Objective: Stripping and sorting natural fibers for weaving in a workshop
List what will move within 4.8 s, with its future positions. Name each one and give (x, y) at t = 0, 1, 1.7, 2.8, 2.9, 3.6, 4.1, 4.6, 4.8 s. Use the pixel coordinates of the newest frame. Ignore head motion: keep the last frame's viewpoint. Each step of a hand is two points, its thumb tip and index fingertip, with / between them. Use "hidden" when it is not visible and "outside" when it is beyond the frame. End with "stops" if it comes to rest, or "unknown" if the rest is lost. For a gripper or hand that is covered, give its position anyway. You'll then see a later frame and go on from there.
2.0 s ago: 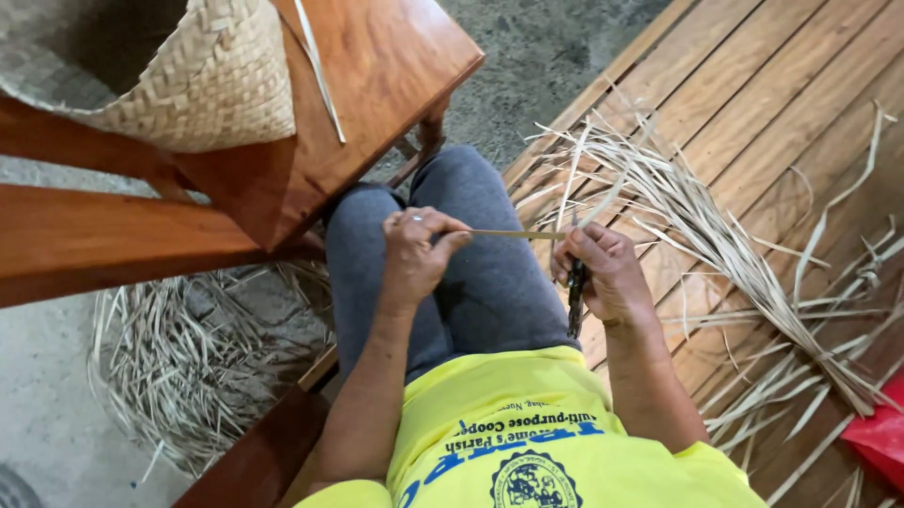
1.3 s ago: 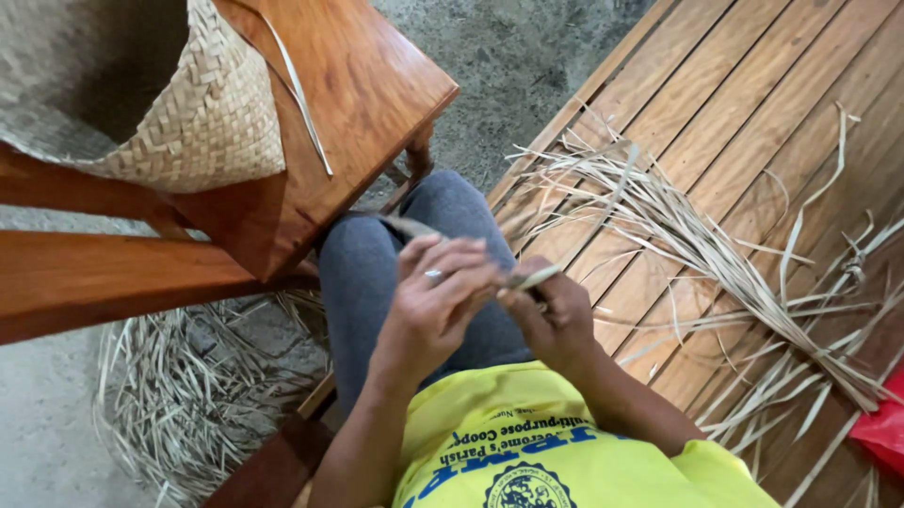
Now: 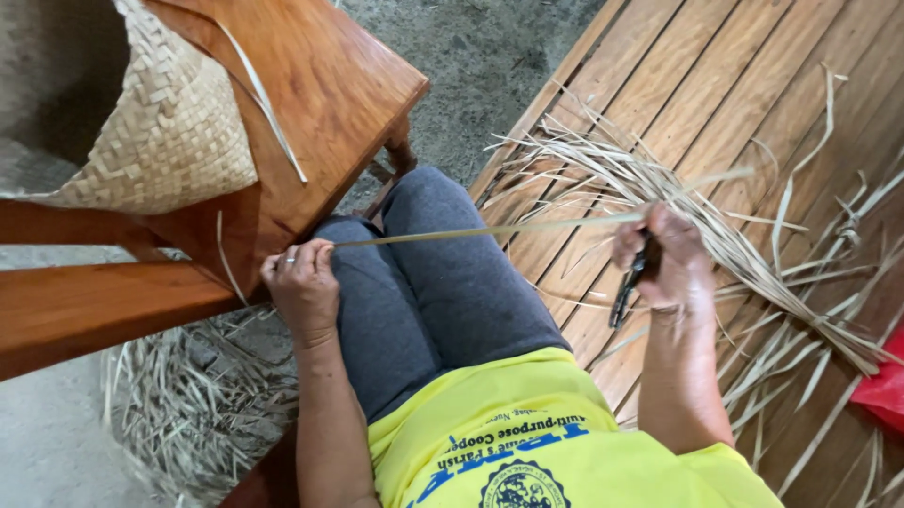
black-handled folding knife: (636, 271) (487, 273) (528, 273) (604, 279) (573, 296) (544, 297) (635, 273) (586, 285) (580, 282)
long pale fiber strip: (494, 230) (455, 240) (458, 237) (457, 276) (478, 258) (488, 263) (483, 242) (404, 284) (404, 281)
left hand: (335, 242)/(327, 247) (464, 263)/(451, 257) (392, 232)/(399, 237) (447, 269)/(458, 257) (477, 274)/(485, 267) (469, 270)/(469, 273) (415, 252)/(414, 258) (369, 240)/(366, 224) (384, 241)/(385, 218)
right hand: (657, 205)/(641, 226) (464, 235)/(470, 247) (515, 228)/(517, 241) (576, 234)/(575, 227) (526, 261)/(521, 255) (516, 249)/(522, 267) (654, 206)/(640, 226) (582, 253)/(584, 254) (575, 243)/(583, 226)

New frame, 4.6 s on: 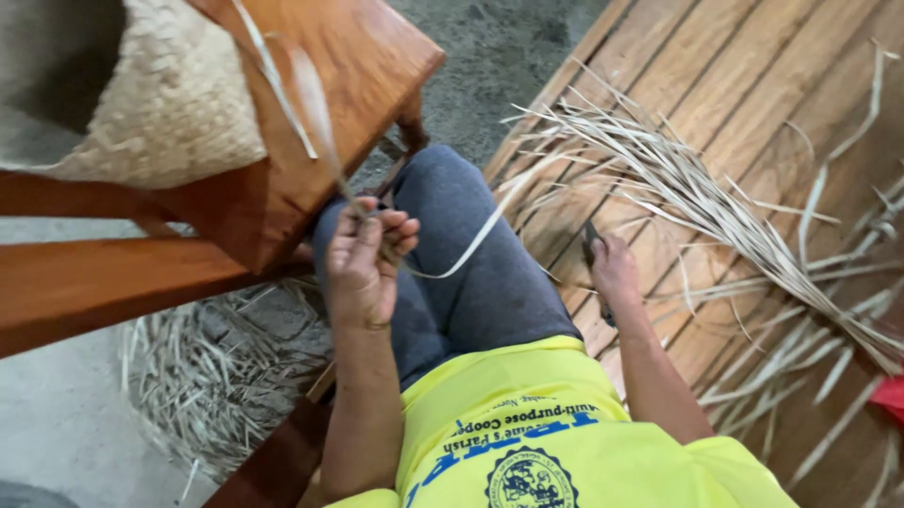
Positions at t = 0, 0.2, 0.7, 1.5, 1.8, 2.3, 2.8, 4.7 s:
long pale fiber strip: (410, 268) (395, 277) (382, 240) (369, 304) (344, 314) (320, 321) (320, 335) (620, 151)
left hand: (375, 222)/(371, 205) (390, 223)/(391, 200) (442, 220)/(446, 195) (426, 234)/(409, 189) (408, 249)/(427, 192) (335, 238)/(364, 229) (297, 257)/(333, 251) (128, 326)/(157, 310)
right hand: (595, 237)/(597, 239) (588, 228)/(597, 210) (437, 281)/(418, 286) (465, 275)/(476, 304) (456, 286)/(467, 315) (508, 315)/(520, 331) (539, 317)/(534, 328) (815, 85)/(800, 92)

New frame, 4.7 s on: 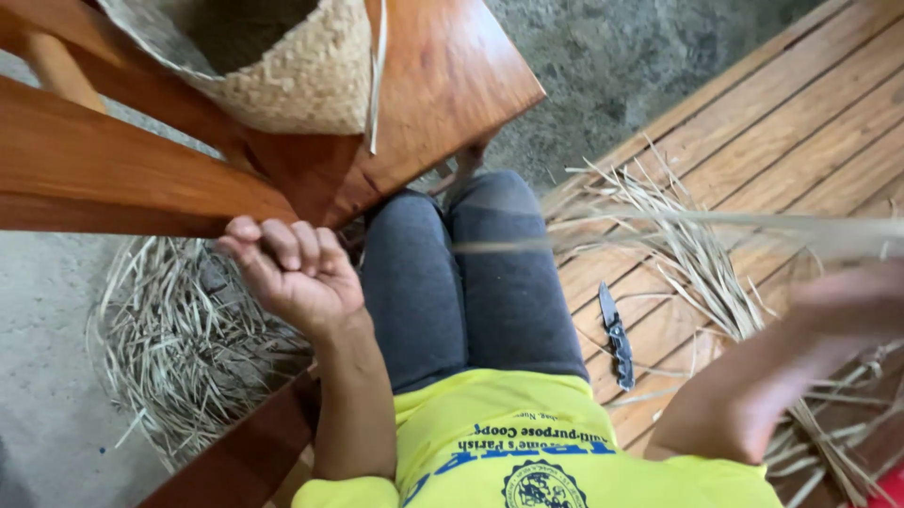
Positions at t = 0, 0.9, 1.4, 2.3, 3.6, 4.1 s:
long pale fiber strip: (692, 226) (402, 59) (469, 76) stops
left hand: (235, 242)/(264, 236) (448, 235)/(455, 236) (453, 227)/(456, 247) (474, 221)/(480, 214) (431, 127)/(422, 107) (407, 146)/(386, 111)
right hand: (877, 220)/(860, 223) (403, 160)/(404, 175) (562, 187)/(552, 186) (605, 266)/(608, 268) (594, 287)/(595, 285) (592, 284)/(592, 281)

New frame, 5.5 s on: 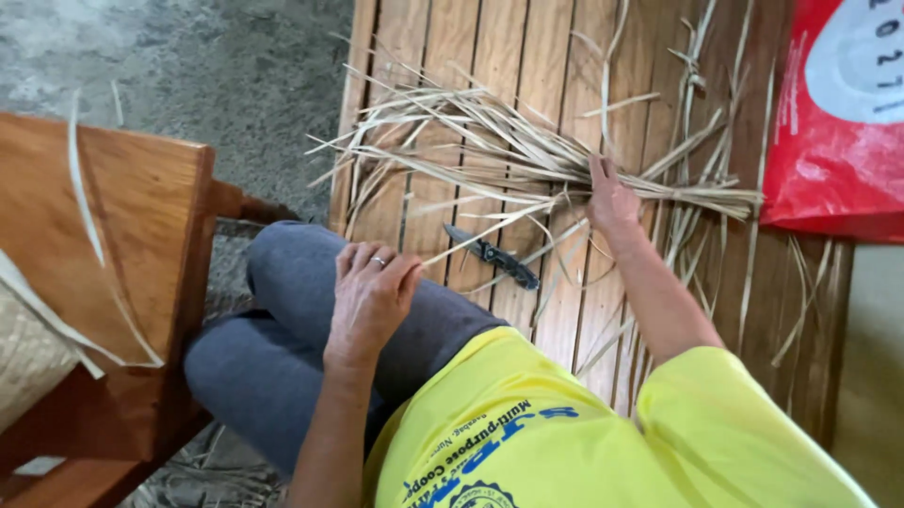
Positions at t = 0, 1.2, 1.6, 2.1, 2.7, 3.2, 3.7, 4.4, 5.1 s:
black-handled folding knife: (492, 255) (492, 255) (492, 255) (499, 259) (349, 364) (305, 392) (348, 351) (272, 419) (368, 343)
long pale fiber strip: (494, 229) (324, 227) (294, 201) (276, 220) (283, 261) (290, 270) (339, 280) (298, 331) (289, 320)
bundle of dried fiber strips: (551, 159) (549, 110) stops
left hand: (421, 268)/(417, 263) (343, 309)/(363, 317) (298, 324)/(316, 321) (272, 338)/(277, 333) (291, 347)/(289, 344) (279, 370)/(278, 372) (220, 384)/(218, 389) (288, 337)/(299, 326) (159, 395)/(171, 398)
right hand: (598, 199)/(595, 155) (364, 305)/(326, 296) (426, 207)/(415, 193) (484, 250)/(488, 235) (324, 318)/(336, 318) (308, 331)/(327, 339) (364, 247)/(374, 271) (317, 320)/(336, 333) (412, 234)/(416, 256)

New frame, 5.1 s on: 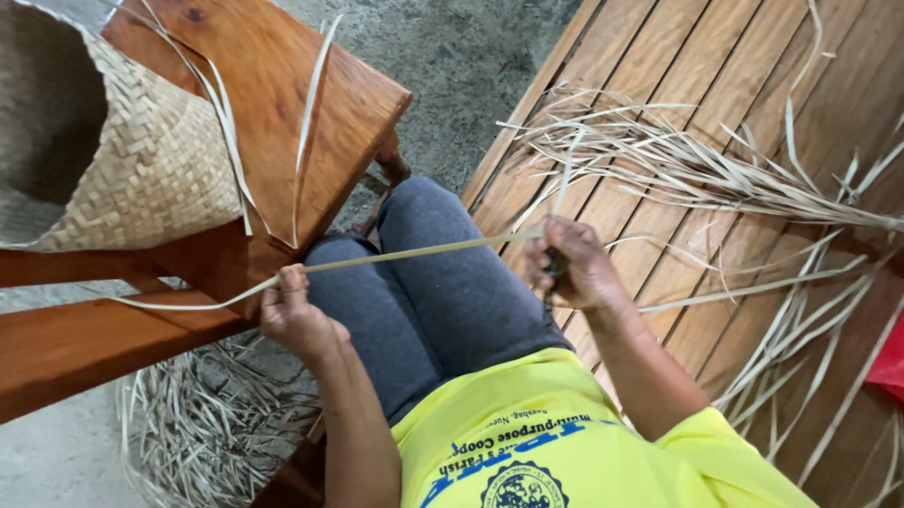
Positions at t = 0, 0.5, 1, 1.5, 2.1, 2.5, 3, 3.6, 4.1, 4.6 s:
black-handled folding knife: (551, 272) (664, 269) (665, 286) (622, 293) (528, 308) stops
long pale fiber strip: (417, 253) (418, 259) (350, 247) (371, 251) (431, 257) (427, 258) (409, 272) (380, 282) (385, 285) (399, 291)
left hand: (291, 266)/(297, 272) (277, 274)/(286, 281) (271, 275)/(280, 279) (321, 260)/(323, 256) (381, 257)/(380, 256) (376, 257)/(379, 250) (406, 267)/(435, 247) (381, 262)/(397, 243) (371, 264)/(383, 250) (371, 259)/(382, 246)
right hand: (552, 226)/(543, 247) (668, 208)/(657, 231) (662, 256)/(666, 267) (562, 289)/(572, 262) (531, 232)/(521, 218) (550, 236)/(528, 230) (453, 340)/(476, 380) (511, 365)/(487, 373) (496, 364)/(479, 335) (499, 374)/(494, 355)

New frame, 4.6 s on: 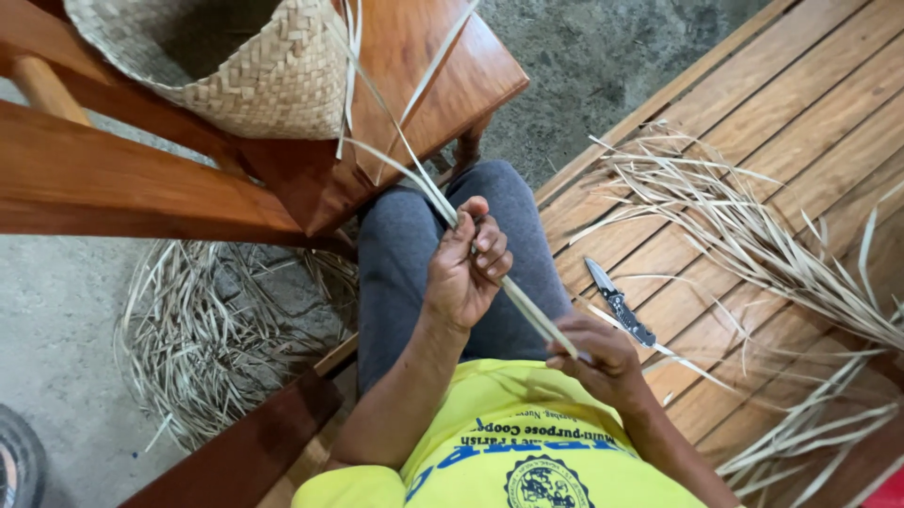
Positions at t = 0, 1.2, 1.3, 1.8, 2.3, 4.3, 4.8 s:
long pale fiber strip: (480, 254) (448, 255) (448, 259) (458, 268) (484, 278) (760, 237) outside
left hand: (464, 216)/(480, 207) (440, 232)/(440, 181) (436, 231)/(442, 188) (410, 233)/(422, 211) (400, 244)/(418, 221) (109, 379)/(174, 372) (194, 296)/(241, 298)
right hand: (547, 364)/(550, 344) (535, 319)/(533, 301) (522, 310)/(519, 291) (551, 316)/(544, 313) (581, 304)/(575, 310) (860, 213)/(858, 228) (530, 61)/(539, 63)

